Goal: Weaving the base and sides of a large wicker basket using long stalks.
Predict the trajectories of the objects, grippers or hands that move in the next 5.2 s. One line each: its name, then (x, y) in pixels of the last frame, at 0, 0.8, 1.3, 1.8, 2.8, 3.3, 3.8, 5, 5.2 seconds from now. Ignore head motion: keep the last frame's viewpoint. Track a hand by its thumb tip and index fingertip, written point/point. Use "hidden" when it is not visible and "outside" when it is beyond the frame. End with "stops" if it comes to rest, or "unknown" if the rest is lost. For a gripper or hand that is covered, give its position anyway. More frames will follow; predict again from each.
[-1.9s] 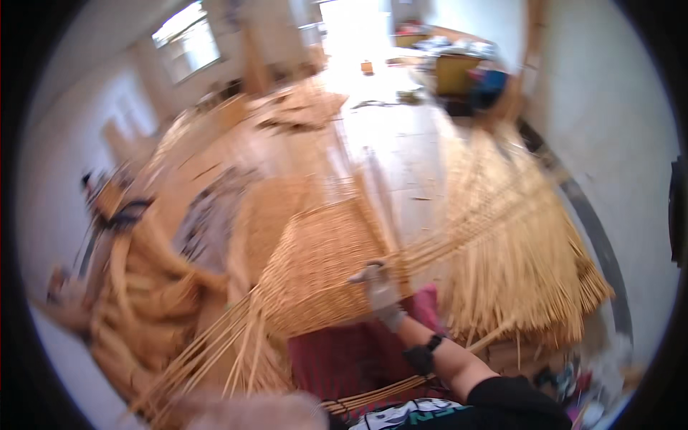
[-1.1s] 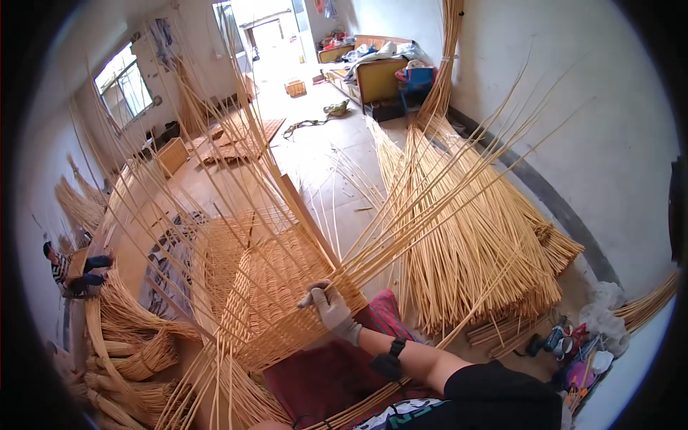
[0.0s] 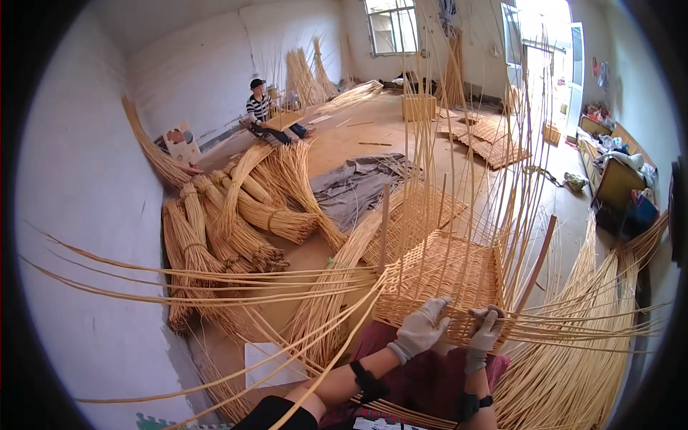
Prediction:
left hand: (449, 317)/(450, 298) (450, 326)/(453, 301) (449, 327)/(453, 302) (449, 327)/(453, 301) (451, 324)/(454, 298) (452, 323)/(455, 299) (451, 324)/(454, 299) (473, 304)/(459, 303) (474, 305)/(458, 303)
right hand: (496, 312)/(491, 307) (498, 313)/(493, 309) (498, 314)/(493, 309) (498, 313)/(494, 309) (517, 381)/(518, 366) (516, 382)/(518, 368) (514, 382)/(517, 369) (516, 322)/(516, 317) (516, 324)/(515, 319)

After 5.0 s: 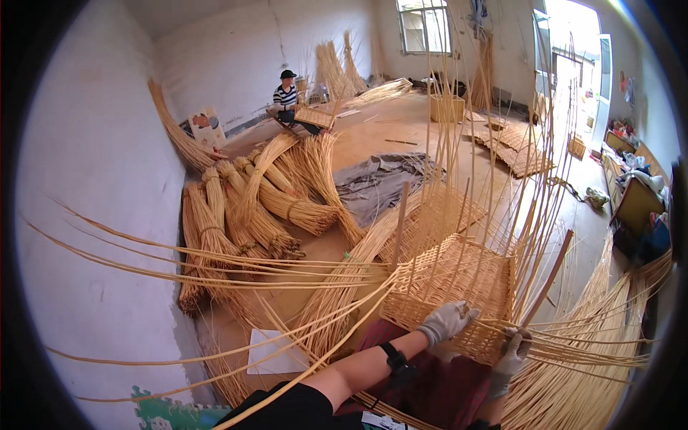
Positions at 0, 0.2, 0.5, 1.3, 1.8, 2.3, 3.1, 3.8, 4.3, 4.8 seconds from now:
left hand: (479, 312)/(466, 308) (480, 312)/(464, 308) (478, 310)/(465, 308) (478, 312)/(466, 311) (476, 311)/(465, 309) (465, 314)/(462, 312) (486, 298)/(471, 288) (508, 313)/(498, 323) (505, 345)/(526, 310) (498, 320)/(504, 315)
right hand: (520, 335)/(520, 330) (520, 337)/(520, 332) (519, 337)/(518, 332) (516, 338)/(516, 333) (515, 338)/(516, 333) (511, 330)/(518, 324) (524, 320)/(524, 316) (575, 275)/(594, 263) (579, 304)/(579, 297) (516, 318)/(528, 296)

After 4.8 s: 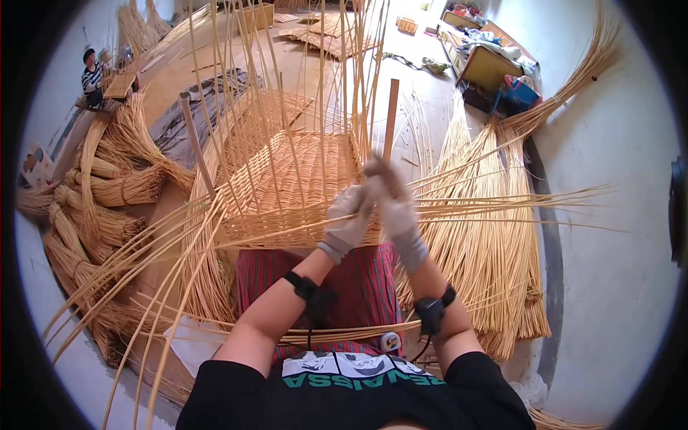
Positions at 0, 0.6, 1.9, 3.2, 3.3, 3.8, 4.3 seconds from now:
left hand: (348, 197)/(353, 188) (391, 148)/(376, 126) (238, 245)/(226, 223) (262, 201)/(261, 206) (269, 202)/(266, 205) (288, 209)/(281, 200) (303, 199)/(302, 201)
right hand: (365, 187)/(369, 159) (361, 181)/(374, 185) (219, 163)/(229, 161) (271, 169)/(265, 147) (323, 194)/(319, 184) (351, 202)/(357, 199) (360, 190)/(361, 181)

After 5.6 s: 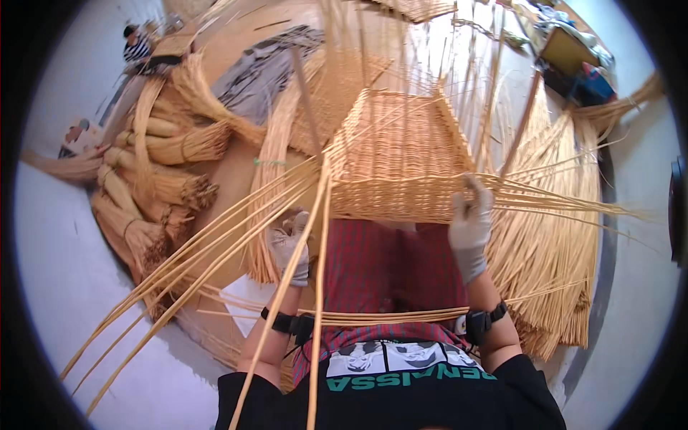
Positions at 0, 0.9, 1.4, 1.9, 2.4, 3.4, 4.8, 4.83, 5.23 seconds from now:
partly woven wicker basket: (400, 157) (405, 164) (397, 156) (396, 155) (408, 160) (416, 165) (406, 171) (400, 173) (398, 173)
left hand: (315, 211)/(307, 202) (283, 182)/(298, 172) (338, 198)/(316, 178) (354, 184)/(329, 167) (349, 177)/(330, 168) (364, 181)/(362, 188) (434, 160)/(413, 155) (431, 156)/(406, 144) (459, 173)/(450, 169)
right hand: (453, 200)/(460, 179) (344, 278)/(356, 272) (424, 174)/(425, 168) (403, 207)/(405, 204) (352, 91)/(361, 66) (390, 134)/(402, 97) (508, 183)/(505, 171) (506, 184)/(501, 174) (518, 176)/(528, 165)

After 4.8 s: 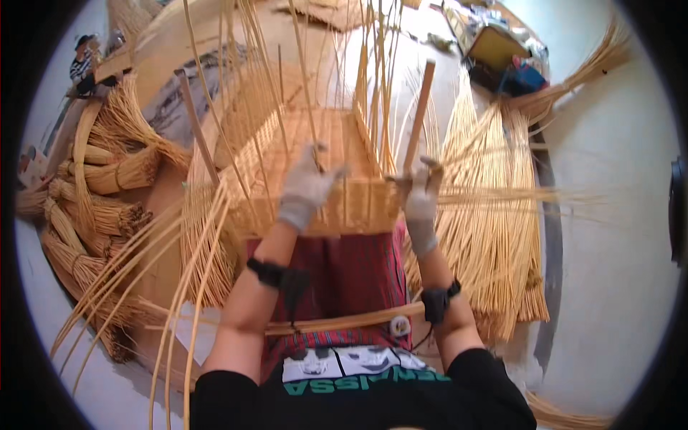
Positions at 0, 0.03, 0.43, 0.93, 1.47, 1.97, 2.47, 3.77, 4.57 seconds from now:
left hand: (338, 161)/(320, 159) (335, 157)/(311, 150) (369, 170)/(361, 168) (296, 217)/(290, 204) (226, 240)/(218, 221) (235, 231)/(218, 213) (261, 188)/(257, 186) (313, 163)/(283, 150) (357, 155)/(338, 143)
right hand: (417, 172)/(413, 161) (415, 174)/(409, 165) (428, 165)/(438, 152) (420, 167)/(432, 151) (232, 319)/(206, 316) (334, 169)/(335, 164) (275, 138)/(270, 115) (359, 181)/(354, 169) (422, 160)/(422, 150)

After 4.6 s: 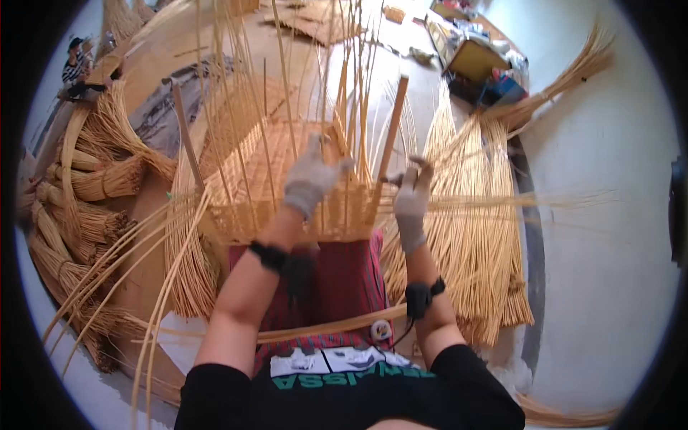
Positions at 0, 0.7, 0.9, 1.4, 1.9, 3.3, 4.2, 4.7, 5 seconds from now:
partly woven wicker basket: (292, 185) (305, 192) (303, 193) (289, 183) (279, 181) (285, 183) (301, 182) stops
left hand: (343, 166)/(324, 154) (203, 258)/(202, 248) (217, 241)/(206, 210) (212, 234)/(205, 217) (249, 213)/(226, 186) (270, 194)/(267, 191) (287, 171)/(275, 169) (322, 179)/(318, 187) (343, 170)/(335, 152)
right hand: (405, 170)/(405, 161) (210, 314)/(191, 300) (221, 355)/(207, 339) (329, 180)/(316, 185) (313, 195)/(313, 190) (330, 194)/(334, 192) (351, 179)/(349, 176) (355, 142)/(360, 119) (424, 197)/(424, 189)

